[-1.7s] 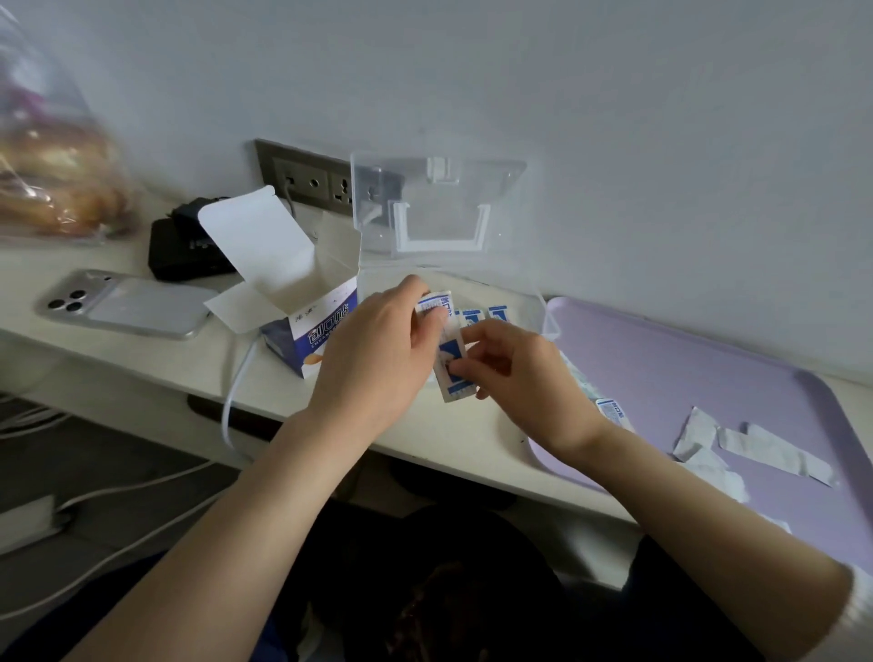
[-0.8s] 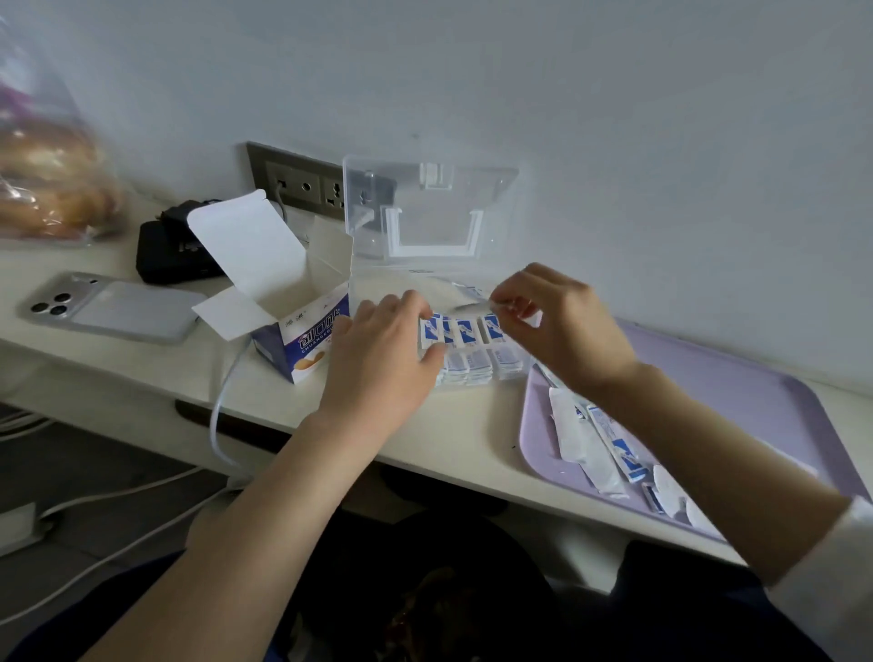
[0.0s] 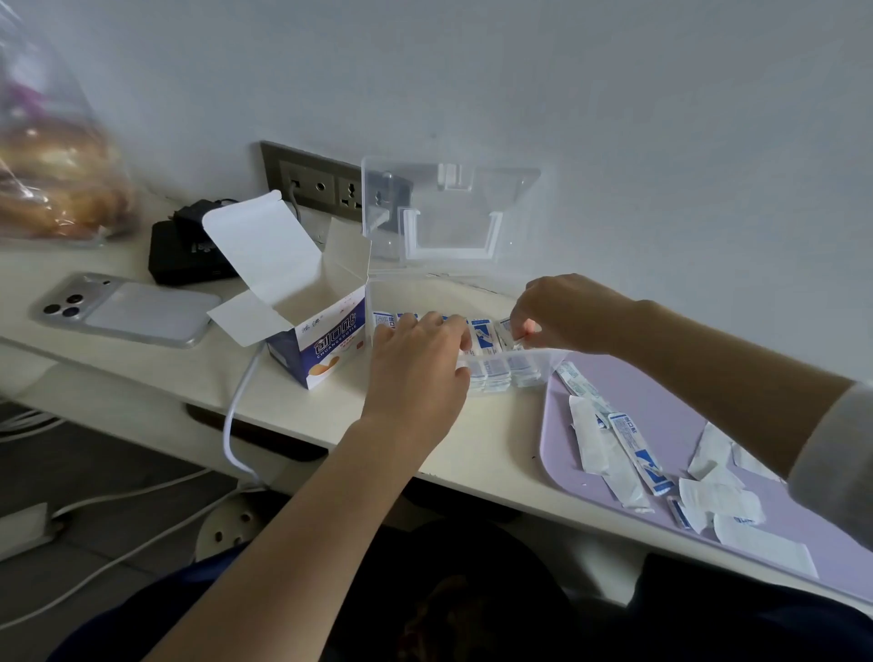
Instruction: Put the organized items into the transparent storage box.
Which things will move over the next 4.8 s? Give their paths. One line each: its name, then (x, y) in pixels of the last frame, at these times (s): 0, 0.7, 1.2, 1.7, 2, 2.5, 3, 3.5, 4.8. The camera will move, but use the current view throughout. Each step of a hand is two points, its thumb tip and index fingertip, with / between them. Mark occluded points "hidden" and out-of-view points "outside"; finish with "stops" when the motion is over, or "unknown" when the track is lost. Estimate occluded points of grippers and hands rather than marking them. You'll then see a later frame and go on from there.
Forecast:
first stack of blue-and-white wrapped bandages: (510, 337) (515, 345) (520, 348) (524, 348) (522, 339) stops
second stack of blue-and-white wrapped bandages: (621, 448) (621, 448) (621, 448) (621, 448) (621, 448) (621, 448) (605, 428) (619, 434) (602, 411)
left hand: (464, 346)/(467, 330) (483, 333)/(473, 328) (481, 328)/(475, 327) (480, 330)/(475, 324) (491, 335)/(489, 328) (567, 422)/(555, 400) (615, 438)/(564, 422) (604, 408)/(587, 410) (582, 407)/(592, 377)
right hand: (521, 331)/(512, 335) (514, 320)/(483, 336) (520, 320)/(486, 342) (538, 318)/(497, 349) (524, 306)/(497, 308) (622, 414)/(653, 412) (587, 449)/(627, 427) (627, 432)/(637, 444) (593, 431)/(618, 431)

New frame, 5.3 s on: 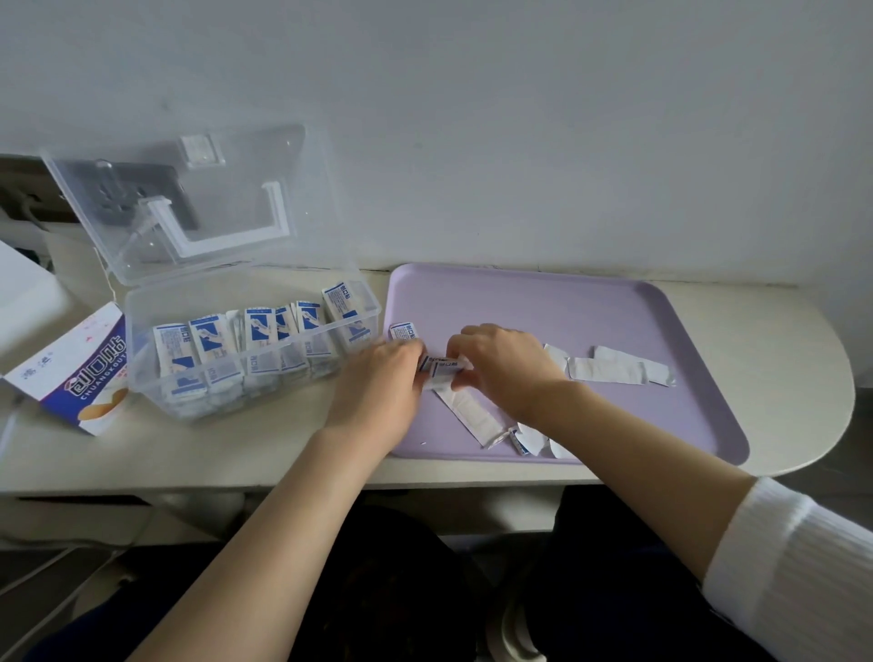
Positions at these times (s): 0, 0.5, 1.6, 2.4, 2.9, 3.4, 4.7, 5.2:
second stack of blue-and-white wrapped bandages: (439, 370) (457, 378) (445, 374) (433, 359) (373, 373) (265, 380) (308, 322) (299, 329)
left hand: (421, 357)/(418, 355) (432, 380)/(441, 357) (411, 393)/(420, 361) (404, 356)/(426, 361) (348, 347)/(370, 355) (241, 345)/(250, 338) (217, 351)/(208, 333) (220, 348)/(200, 323)
right hand: (445, 365)/(444, 345) (468, 374)/(463, 368) (465, 367)/(446, 348) (453, 356)/(448, 356) (390, 364)/(389, 380) (267, 359)/(271, 368) (310, 327)/(331, 310) (273, 301)/(291, 318)

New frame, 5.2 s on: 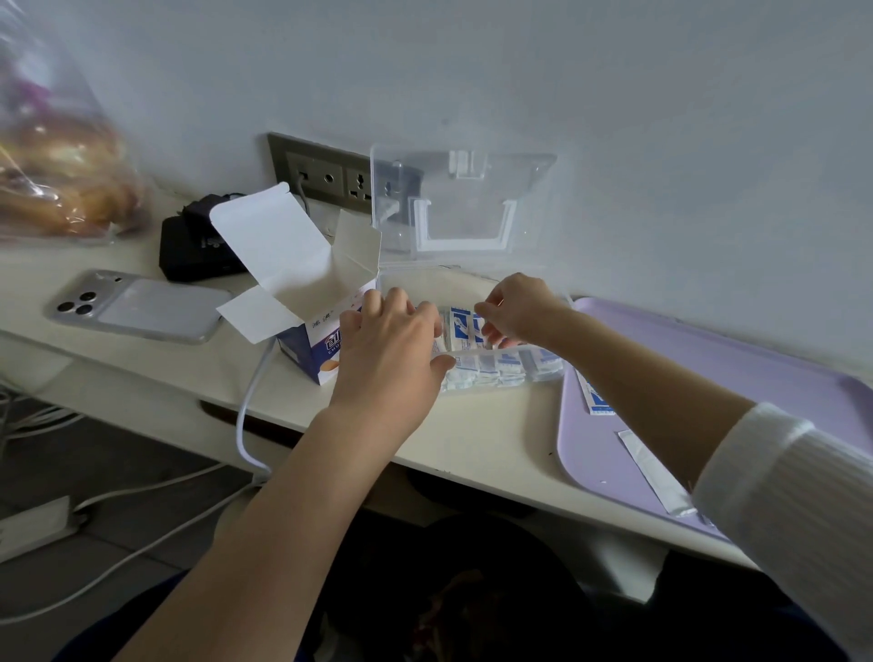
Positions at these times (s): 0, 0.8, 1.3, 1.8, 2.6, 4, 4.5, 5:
second stack of blue-and-white wrapped bandages: (502, 337) (506, 344) (509, 343) (507, 344) (488, 349) (513, 343) stops
stack of white-backed wrapped bandages: (822, 466) (822, 466) (822, 466) (822, 466) (822, 466) (822, 466) (804, 458) (729, 477)
left hand: (460, 341)/(441, 313) (456, 341)/(434, 313) (458, 341)/(436, 311) (452, 341)/(428, 309) (427, 345)/(399, 316) (613, 427)/(610, 400) (689, 479)/(682, 446) (709, 490)/(703, 456)
right hand: (479, 306)/(485, 324) (501, 300)/(480, 321) (488, 304)/(483, 333) (470, 303)/(472, 320) (438, 292)/(445, 322) (615, 426)/(602, 416) (804, 463)/(825, 448) (710, 506)/(712, 446)

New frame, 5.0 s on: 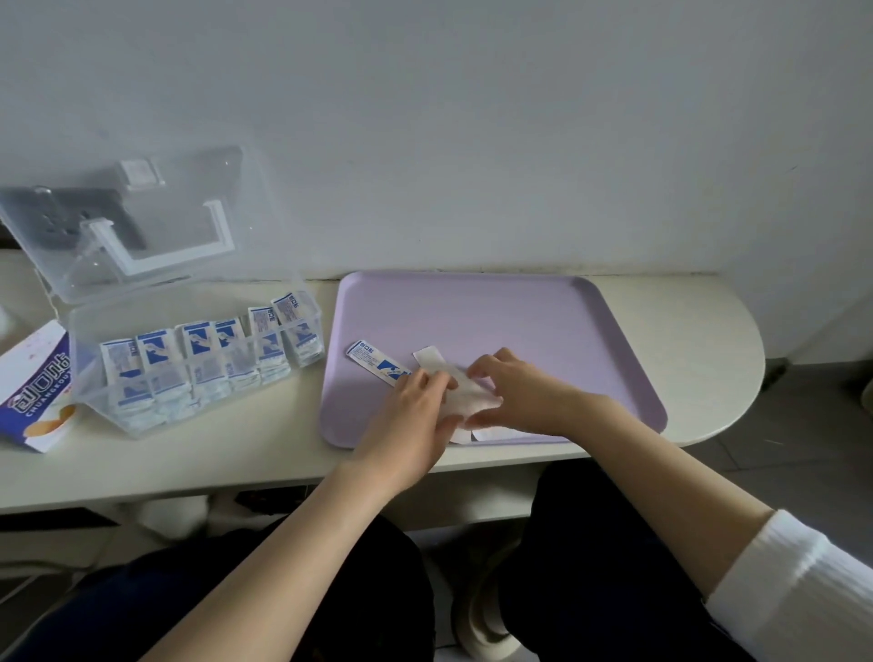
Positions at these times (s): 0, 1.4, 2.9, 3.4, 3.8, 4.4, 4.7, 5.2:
stack of white-backed wrapped bandages: (461, 393) (386, 341) (419, 381) (404, 386) (376, 375) (235, 396) (146, 388) (137, 295)
left hand: (459, 409)/(454, 382) (404, 351)/(414, 369) (410, 396)/(413, 370) (395, 390)/(394, 367) (350, 385)/(368, 379) (200, 389)/(249, 377) (121, 383)/(152, 369) (79, 369)/(77, 354)
right hand: (460, 422)/(466, 371) (424, 356)/(400, 322) (437, 392)/(414, 367) (432, 386)/(400, 377) (411, 367)/(392, 367) (254, 392)/(276, 391) (175, 377)/(211, 382) (168, 283)/(199, 315)

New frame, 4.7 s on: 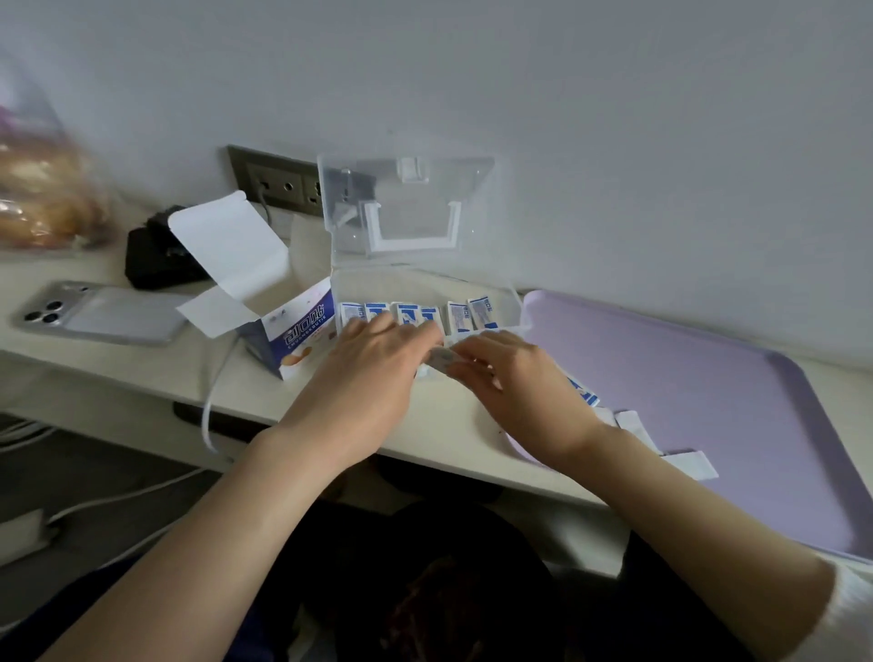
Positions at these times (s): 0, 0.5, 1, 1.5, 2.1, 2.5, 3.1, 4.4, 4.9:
stack of white-backed wrapped bandages: (442, 360) (426, 276) (357, 313) (367, 328) hidden hidden (355, 328) stops
third stack of blue-and-white wrapped bandages: (636, 435) (636, 435) (636, 435) (636, 435) (636, 435) (636, 435) (636, 435) (663, 466) (657, 465)
left hand: (395, 346)/(435, 343) (350, 323)/(346, 309) (355, 325)/(348, 310) (358, 329)/(350, 299) (364, 327)/(349, 298) (368, 327)/(352, 295) (531, 413)/(536, 385) (620, 441)/(602, 410) (620, 467)/(602, 412)
right hand: (440, 354)/(447, 364) (425, 268)/(446, 302) (361, 317)/(372, 323) (363, 315)/(377, 324) (396, 298)/(401, 327) (411, 295)/(413, 315) (546, 378)/(572, 356) (674, 468)/(666, 446) (649, 478)/(661, 461)

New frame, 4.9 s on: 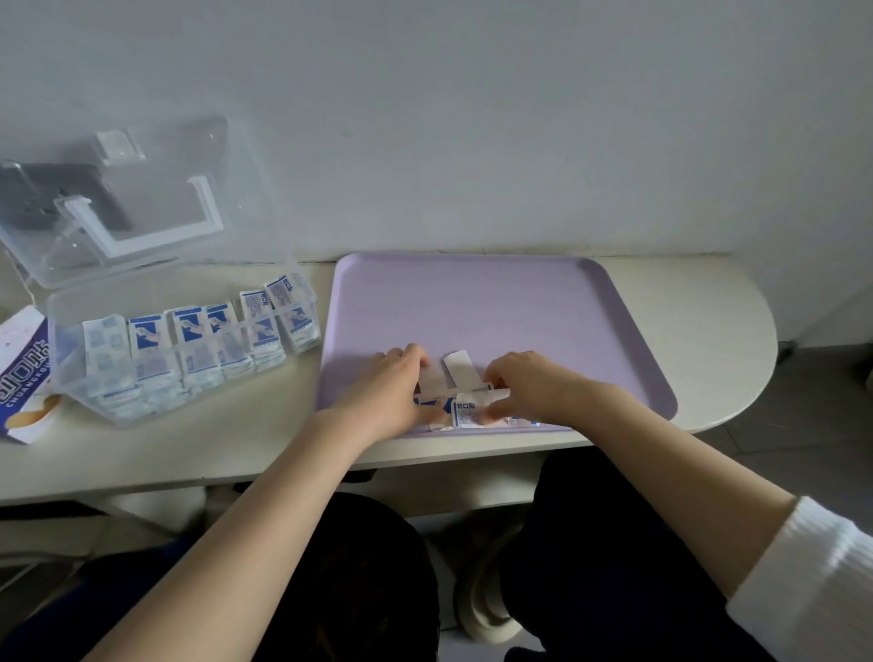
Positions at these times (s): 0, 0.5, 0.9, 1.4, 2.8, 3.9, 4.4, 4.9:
third stack of blue-and-white wrapped bandages: (467, 403) (460, 376) (457, 375) (432, 373) (374, 375) (181, 389) (148, 309) (171, 318)
left hand: (448, 413)/(428, 363) (430, 379)/(415, 348) (448, 379)/(425, 341) (427, 378)/(405, 340) (346, 392)/(363, 374) (167, 373)/(191, 355) (90, 350)/(84, 320) (70, 364)/(80, 355)
right hand: (475, 414)/(490, 393) (468, 350)/(482, 349) (460, 359)/(479, 333) (437, 383)/(457, 352) (401, 369)/(379, 361) (244, 378)/(231, 376) (210, 307)/(233, 328) (199, 318)/(215, 322)

